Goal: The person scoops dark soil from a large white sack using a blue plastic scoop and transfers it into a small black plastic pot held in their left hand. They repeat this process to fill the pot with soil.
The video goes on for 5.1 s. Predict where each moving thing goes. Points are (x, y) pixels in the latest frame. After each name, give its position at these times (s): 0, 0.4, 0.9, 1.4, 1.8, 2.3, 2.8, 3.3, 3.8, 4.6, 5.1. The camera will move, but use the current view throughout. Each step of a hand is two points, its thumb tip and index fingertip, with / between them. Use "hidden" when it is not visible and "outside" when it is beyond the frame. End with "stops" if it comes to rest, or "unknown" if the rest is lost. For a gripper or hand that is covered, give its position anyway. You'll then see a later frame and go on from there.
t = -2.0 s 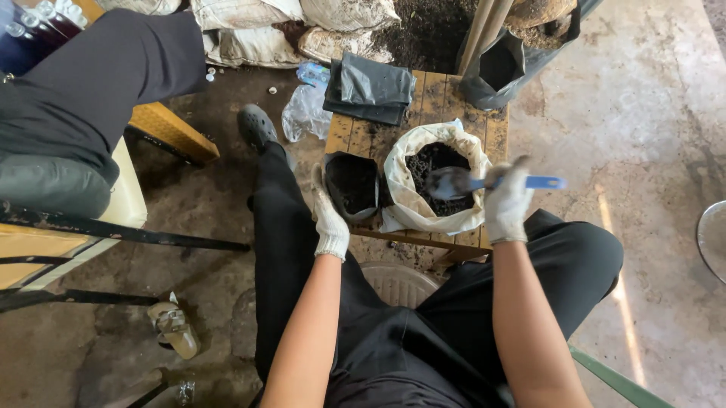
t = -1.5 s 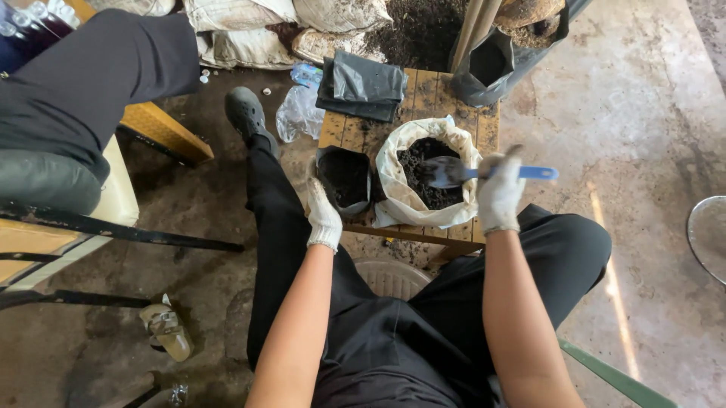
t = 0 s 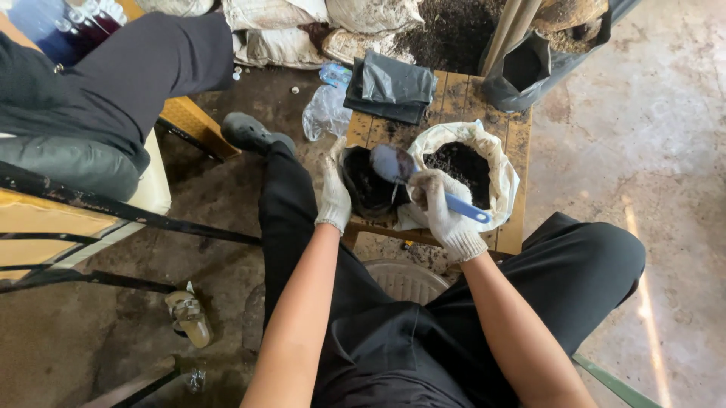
blue plastic scoop: (422, 187) (407, 196) (397, 197) (398, 190) (404, 205) (402, 199) (411, 177) (409, 178) (392, 176) (395, 174) (415, 181)
left hand: (327, 156)/(341, 136) (333, 142)/(338, 138) (316, 174)/(330, 158) (315, 198)/(332, 169) (301, 179)/(322, 158) (320, 148)/(344, 133) (324, 135)/(359, 133) (307, 168)/(338, 147) (318, 182)/(331, 160) (318, 184)/(335, 160) (325, 188)/(327, 170)
right hand: (428, 173)/(409, 180) (401, 180)/(394, 193) (402, 209)/(400, 197) (410, 201)/(402, 196) (421, 200)/(411, 194) (424, 196)/(408, 197) (439, 163)/(421, 183) (438, 155)/(428, 180) (406, 162)/(397, 184) (402, 155)/(395, 171) (426, 164)/(414, 177)

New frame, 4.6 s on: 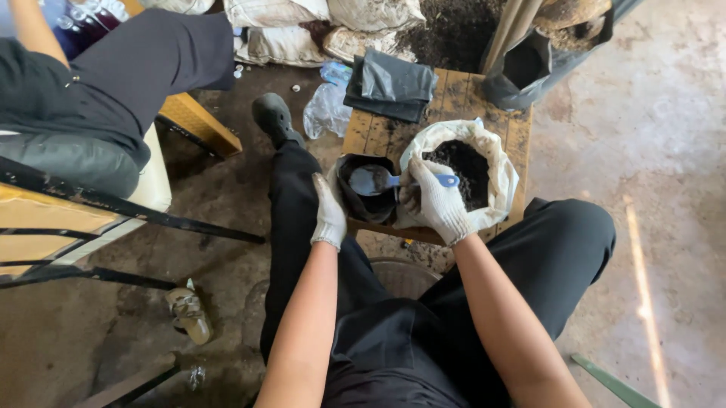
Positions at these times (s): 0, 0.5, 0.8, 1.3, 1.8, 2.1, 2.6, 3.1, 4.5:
blue plastic scoop: (399, 180) (419, 187) (418, 196) (559, 191) (512, 194) (495, 186) (499, 200) (509, 194) (450, 197)
left hand: (322, 187)/(339, 164) (329, 191)/(330, 173) (325, 196)/(336, 176) (328, 195)/(338, 176) (339, 188)/(339, 171) (329, 195)/(329, 179) (336, 194)/(334, 178) (336, 193)/(338, 174) (352, 177)/(336, 160)
right hand: (407, 161)/(399, 177) (430, 170)/(418, 183) (418, 181)/(412, 189) (623, 191)/(574, 193) (540, 169)/(502, 190) (497, 182)/(480, 183) (509, 177)/(480, 191) (529, 175)/(502, 184) (472, 188)/(448, 198)

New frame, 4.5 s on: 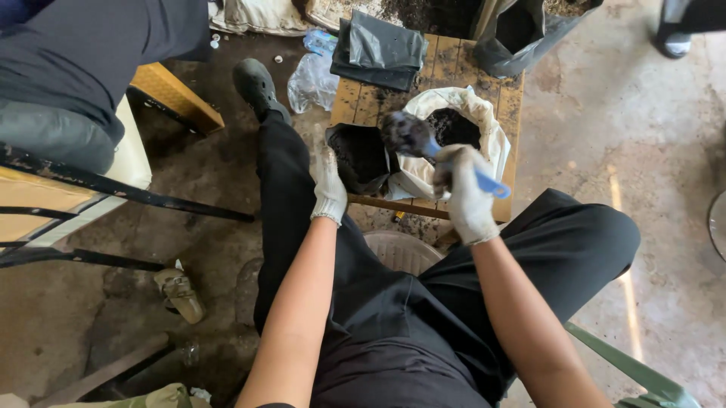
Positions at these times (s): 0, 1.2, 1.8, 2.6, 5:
blue plastic scoop: (440, 156) (405, 162) (398, 151) (383, 148) (386, 155)
left hand: (338, 145)/(321, 128) (317, 158)/(322, 129) (316, 181)/(326, 154) (326, 151)/(337, 128) (339, 166)/(326, 152)
right hand: (463, 146)/(438, 158) (407, 143)/(400, 159) (396, 135)/(389, 151) (383, 138)/(379, 151) (374, 142)/(368, 153)

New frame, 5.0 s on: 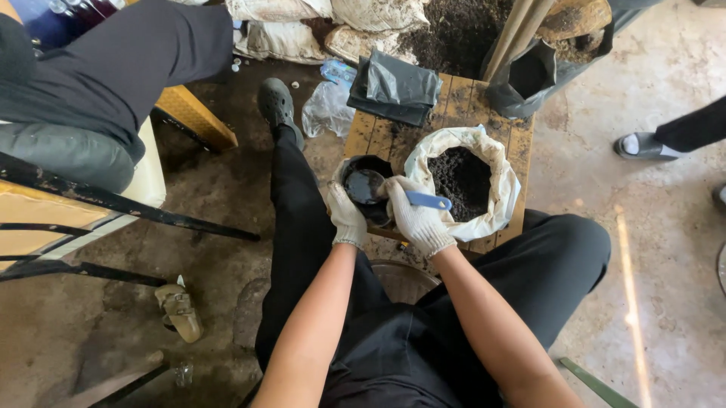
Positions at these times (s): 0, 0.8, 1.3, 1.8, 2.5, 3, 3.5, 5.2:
blue plastic scoop: (397, 194) (529, 192) (523, 183) (499, 184) (497, 186) (521, 190) (517, 193) (402, 193)
left hand: (348, 195)/(336, 181) (347, 177)/(338, 168) (344, 180)/(340, 159) (339, 171)/(335, 162) (336, 196)/(335, 174) (348, 178)/(347, 165) (340, 184)/(328, 175) (350, 181)/(339, 171)
right hand: (387, 181)/(379, 191) (557, 170)/(513, 185) (540, 163)/(506, 176) (504, 165)/(482, 180) (494, 175)/(482, 171) (548, 174)/(499, 175) (549, 173)/(499, 180) (393, 190)/(384, 191)

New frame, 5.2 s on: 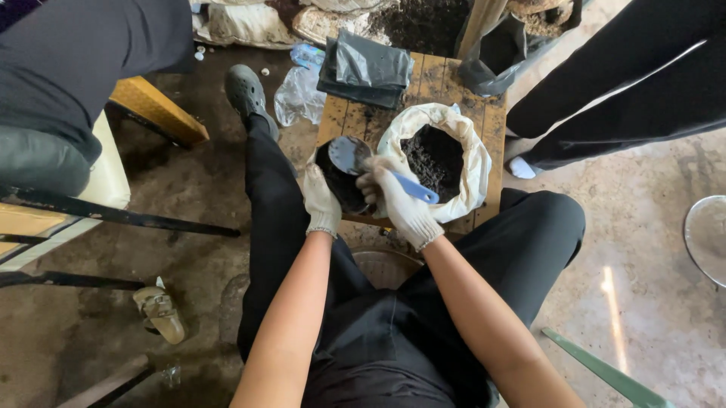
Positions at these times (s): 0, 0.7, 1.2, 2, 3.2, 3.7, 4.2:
blue plastic scoop: (381, 172) (377, 185) (387, 179) (381, 175) (476, 170) (487, 167) (480, 173)
left hand: (330, 164)/(319, 154) (331, 163)/(322, 156) (327, 159)/(322, 150) (318, 174)/(316, 158) (319, 160)/(317, 142) stops
right hand: (372, 169)/(363, 170) (368, 196)/(365, 175) (412, 177)/(401, 180) (404, 160)/(392, 179) (477, 152)/(457, 172) (497, 144)/(468, 165) (479, 150)/(455, 168)

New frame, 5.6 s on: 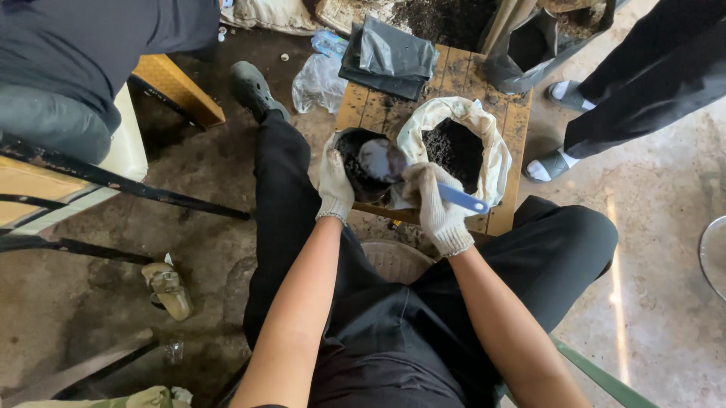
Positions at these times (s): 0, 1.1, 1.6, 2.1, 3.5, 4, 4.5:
blue plastic scoop: (420, 182) (405, 172) (402, 170) (406, 170) (421, 166) (422, 170) (430, 170)
left hand: (342, 153)/(336, 136) (350, 154)/(342, 138) (339, 161)/(336, 142) (343, 152)/(334, 137) (339, 168)/(339, 148) (348, 160)/(342, 142) (342, 163)/(337, 143)
right hand: (418, 169)/(400, 177) (398, 158)/(387, 172) (394, 155)/(383, 167) (392, 154)/(387, 166) (477, 147)/(440, 156) (475, 149)/(443, 157) (481, 152)/(454, 158)

